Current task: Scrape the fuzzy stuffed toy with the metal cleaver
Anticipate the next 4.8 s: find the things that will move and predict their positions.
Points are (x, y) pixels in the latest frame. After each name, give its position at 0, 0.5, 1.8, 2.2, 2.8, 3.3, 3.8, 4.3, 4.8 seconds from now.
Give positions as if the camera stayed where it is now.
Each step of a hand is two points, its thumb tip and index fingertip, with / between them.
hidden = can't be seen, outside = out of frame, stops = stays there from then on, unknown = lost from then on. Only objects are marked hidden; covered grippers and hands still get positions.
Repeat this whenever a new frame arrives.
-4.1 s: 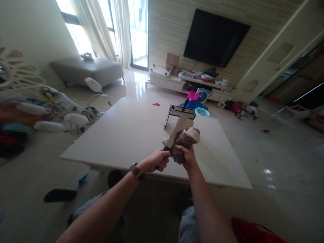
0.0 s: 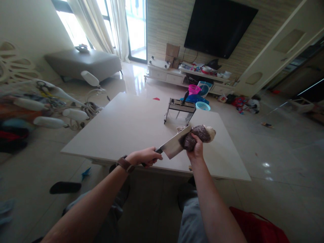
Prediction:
metal cleaver: (171, 144) (172, 144) (172, 133) (171, 130) stops
fuzzy brown stuffed toy: hidden (197, 136) hidden (180, 138) stops
left hand: (164, 160)/(155, 160) (166, 159)/(158, 159) (167, 154)/(161, 155) stops

